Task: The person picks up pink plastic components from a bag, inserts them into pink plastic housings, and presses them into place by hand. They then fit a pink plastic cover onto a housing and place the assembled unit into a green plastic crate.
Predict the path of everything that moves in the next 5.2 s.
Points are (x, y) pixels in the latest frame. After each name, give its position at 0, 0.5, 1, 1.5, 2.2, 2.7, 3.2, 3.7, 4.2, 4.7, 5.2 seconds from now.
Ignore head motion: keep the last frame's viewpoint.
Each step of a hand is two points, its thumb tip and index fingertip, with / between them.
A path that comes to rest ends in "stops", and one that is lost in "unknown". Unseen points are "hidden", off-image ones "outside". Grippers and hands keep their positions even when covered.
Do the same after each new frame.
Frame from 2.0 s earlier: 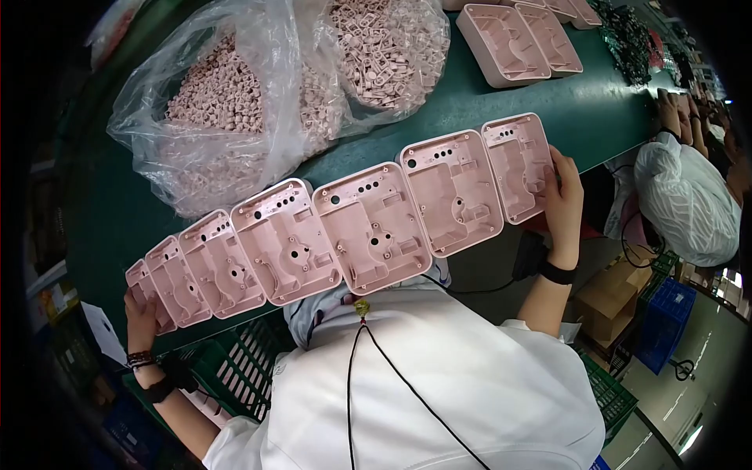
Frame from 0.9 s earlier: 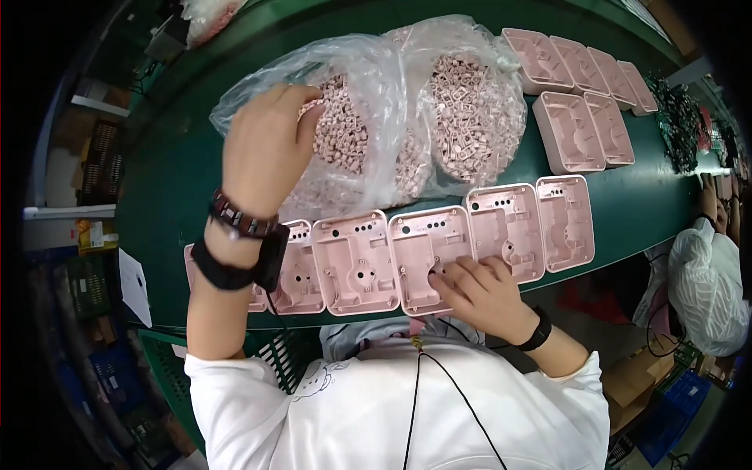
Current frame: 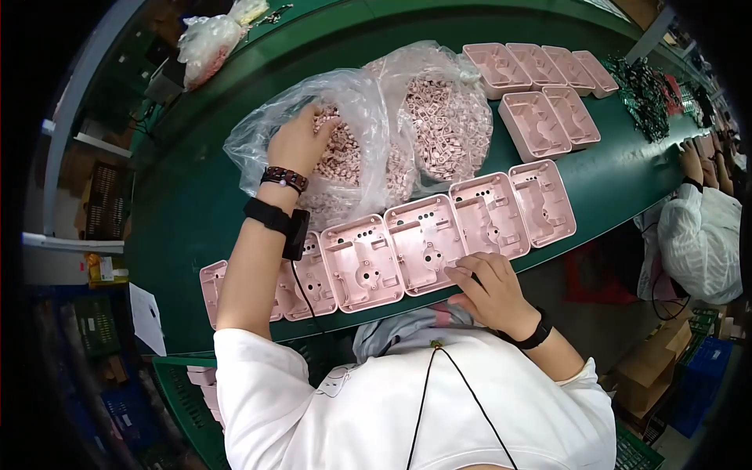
handful of small pink button strips: (322, 120) (283, 168) (187, 277) (249, 254) (345, 259) (390, 265) (432, 282) (372, 255) (381, 235) (380, 264) (368, 264)
small pink button strip: hidden hidden hidden hidden (390, 220) (413, 257) (462, 275) (529, 185) (525, 176) stops
small pink button strip: hidden hidden hidden hidden hidden hidden hidden hidden hidden (383, 256) (400, 246)
left hand: (331, 124)/(317, 116) (277, 135)/(283, 153) (175, 251)/(183, 268) (241, 236)/(246, 240) (380, 255)/(378, 252) (416, 263)/(409, 250) (459, 276)/(463, 256) (397, 253)/(380, 241) (390, 232)/(378, 222) (363, 240)/(385, 217) (397, 255)/(399, 243)
right hand: (453, 300)/(448, 273) (329, 197)/(323, 144) (387, 276)/(386, 265) (390, 276)/(389, 269) (396, 216)/(386, 214) (435, 252)/(436, 241) (483, 262)/(486, 251) (543, 187)/(546, 182) (550, 174)/(539, 167) (392, 274)/(376, 245) (401, 268)/(393, 237)

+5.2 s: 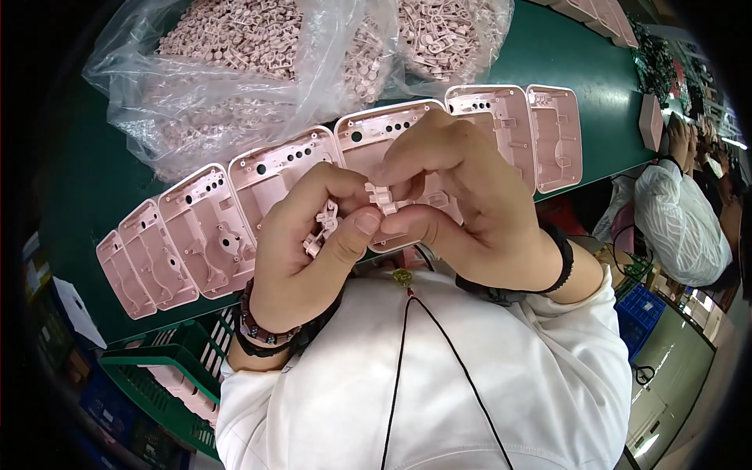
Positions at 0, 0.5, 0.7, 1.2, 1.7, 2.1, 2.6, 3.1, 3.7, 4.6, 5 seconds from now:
handful of small pink button strips: (321, 228) (352, 244) (361, 244) (335, 241) (284, 247) (240, 212) (219, 237) (262, 242) (278, 239) (318, 273) (229, 252)
small pink button strip: (381, 197) (389, 223) (395, 220) (490, 108) (481, 105) hidden hidden hidden hidden (481, 102) (481, 102)
small pink button strip: hidden hidden hidden hidden hidden hidden hidden hidden (298, 214) (368, 244) (404, 120)
left hand: (374, 213)/(373, 183) (405, 243)/(391, 222) (411, 238)/(391, 218) (396, 246)/(374, 224) (338, 231)/(310, 215) (197, 146)/(225, 149) (176, 184)/(215, 175) (289, 218)/(298, 193) (321, 223)/(306, 182) (363, 259)/(343, 243) (249, 232)/(243, 227)
right hand: (382, 237)/(376, 190) (434, 241)/(438, 220) (445, 235)/(444, 214) (511, 97)/(504, 98) (506, 118)/(503, 109) (354, 201)/(337, 163) (253, 265)/(228, 255) (196, 138)/(197, 154) (310, 228)/(292, 213) (395, 254)/(398, 239) (421, 131)/(423, 126)

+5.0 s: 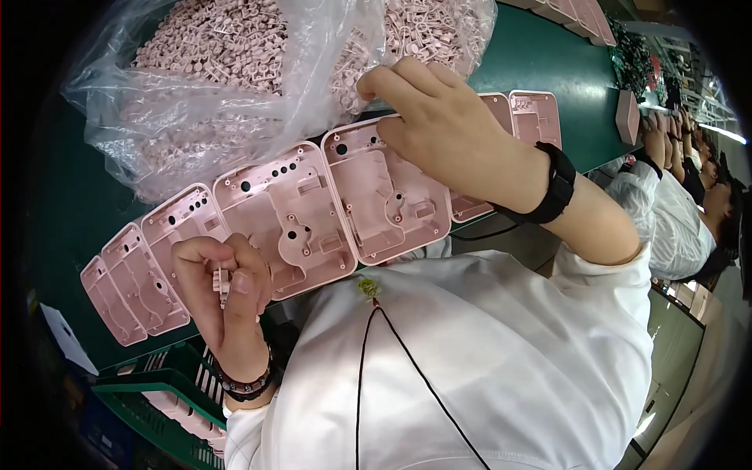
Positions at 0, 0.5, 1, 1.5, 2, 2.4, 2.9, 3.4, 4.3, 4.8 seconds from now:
handful of small pink button strips: (222, 283) (235, 292) (235, 285) (273, 290) (248, 318) (260, 323) (186, 311) (182, 310) (201, 309) (212, 318)
small pink button strip: (384, 133) (386, 129) (390, 128) (382, 135) (372, 143) (372, 143) hidden hidden hidden hidden
small pink button strip: hidden hidden hidden (278, 279) (279, 300) (282, 308) (284, 168) (281, 163) (246, 193) (214, 225)
left hand: (240, 263)/(233, 256) (259, 271)/(244, 270) (261, 271)/(244, 260) (293, 279)/(285, 269) (291, 308)/(276, 287) (304, 320)/(279, 298) (169, 320)/(185, 263) (166, 307)/(173, 258) (147, 315)/(196, 240) (220, 302)/(226, 280)
right hand: (401, 144)/(404, 139) (403, 136)/(402, 129) (406, 135)/(394, 128) (361, 202)/(338, 186) (312, 309)/(296, 299) (312, 319)/(309, 315) (302, 170)/(299, 162) (304, 166)/(300, 157) (217, 312)/(198, 300) (237, 315)/(220, 315)

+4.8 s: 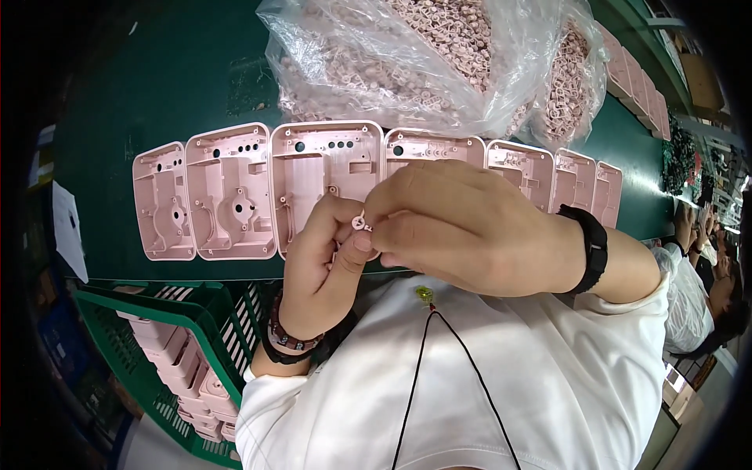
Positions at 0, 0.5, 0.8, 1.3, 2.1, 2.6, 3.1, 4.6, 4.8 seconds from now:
handful of small pink button strips: (335, 253) (292, 284) (263, 272) (262, 280) (281, 260) (285, 262) (285, 250) (215, 282) (222, 275)
small pink button strip: (361, 223) (321, 253) (342, 142) (334, 139) stops
small pink button strip: hidden hidden hidden hidden hidden (281, 240) (282, 201) (259, 137) hidden
left hand: (367, 235)/(368, 220) (338, 256)/(315, 252) (243, 244)/(252, 241) (231, 238)/(241, 245) (240, 220)/(274, 202) (196, 239)/(276, 176) (238, 230)/(292, 188) (165, 289)/(187, 237) (162, 293)/(190, 222)
right hand: (394, 251)/(391, 240) (346, 255)/(339, 239) (349, 147)/(351, 142) (353, 137)/(352, 130) (344, 167)/(329, 149) (297, 259)/(283, 227) (287, 230)/(272, 204) (259, 123)/(247, 124) (216, 220)/(199, 218)

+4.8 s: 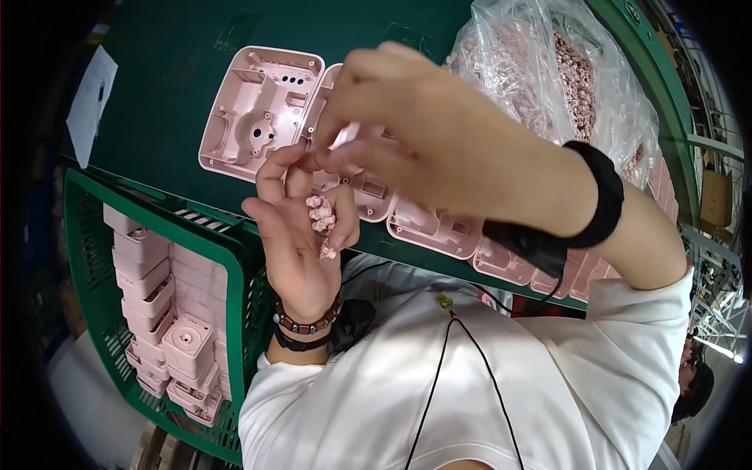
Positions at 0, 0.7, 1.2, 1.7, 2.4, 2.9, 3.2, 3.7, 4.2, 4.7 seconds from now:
handful of small pink button strips: (321, 217) (331, 204) (315, 227) (279, 252) (271, 259) (347, 194) (530, 122) (591, 77) hidden hidden
small pink button strip: hidden (359, 175) (343, 196) (283, 70) (294, 74) (312, 65) hidden hidden hidden hidden
handful of pink looped buttons: hidden hidden hidden hidden hidden hidden hidden hidden (596, 114) (611, 123)
left hand: (228, 207)/(300, 145) (328, 202)/(336, 155) (348, 209)/(340, 184) (268, 228)/(272, 209) (250, 244)/(265, 219) (344, 194)/(333, 159) (536, 113)/(542, 77) (598, 82)/(596, 77) (668, 147)/(662, 137) (626, 123)/(622, 135)
right hand: (355, 156)/(332, 144) (370, 196)/(364, 174) (379, 198)/(367, 179) (294, 48)/(295, 52) (317, 50)/(313, 40) (607, 237)/(599, 203) (635, 252)/(640, 229) (579, 134)/(583, 118) (597, 115)/(596, 108) (618, 119)/(615, 115)

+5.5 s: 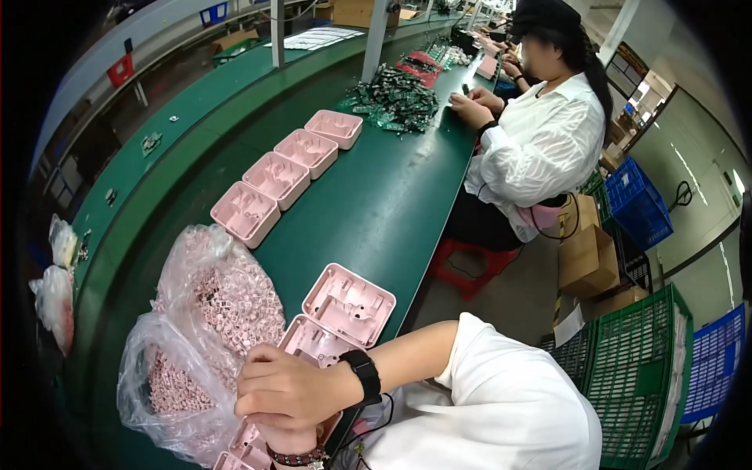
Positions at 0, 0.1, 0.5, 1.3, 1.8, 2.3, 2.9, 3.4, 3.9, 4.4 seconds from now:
handful of pink looped buttons: (261, 397) (258, 391) (250, 402) (347, 410) (361, 378) (341, 380) (328, 378) (295, 398) (318, 417) (313, 421)
pink looped button: hidden hidden hidden (366, 387) (383, 363) (320, 305) (301, 308) (301, 308) (301, 308) hidden
pink looped button: hidden hidden hidden hidden hidden hidden hidden (298, 394) (321, 400) (286, 354)
left hand: (243, 386)/(248, 364) (239, 385)/(245, 362) (238, 400)/(235, 375) (367, 389)/(368, 389) (383, 366)/(391, 365) (351, 364)/(344, 334) (351, 360)/(332, 332) (249, 390)/(294, 356) (327, 401)/(335, 398) (327, 396)/(313, 384)
right hand: (255, 420)/(247, 413) (252, 416)/(246, 408) (249, 426)/(244, 413) (370, 383)/(347, 387) (385, 353)/(377, 345) (338, 291)/(326, 290) (311, 285)/(301, 288) (317, 391)/(301, 384) (323, 394)/(307, 390) (302, 341)/(294, 339)

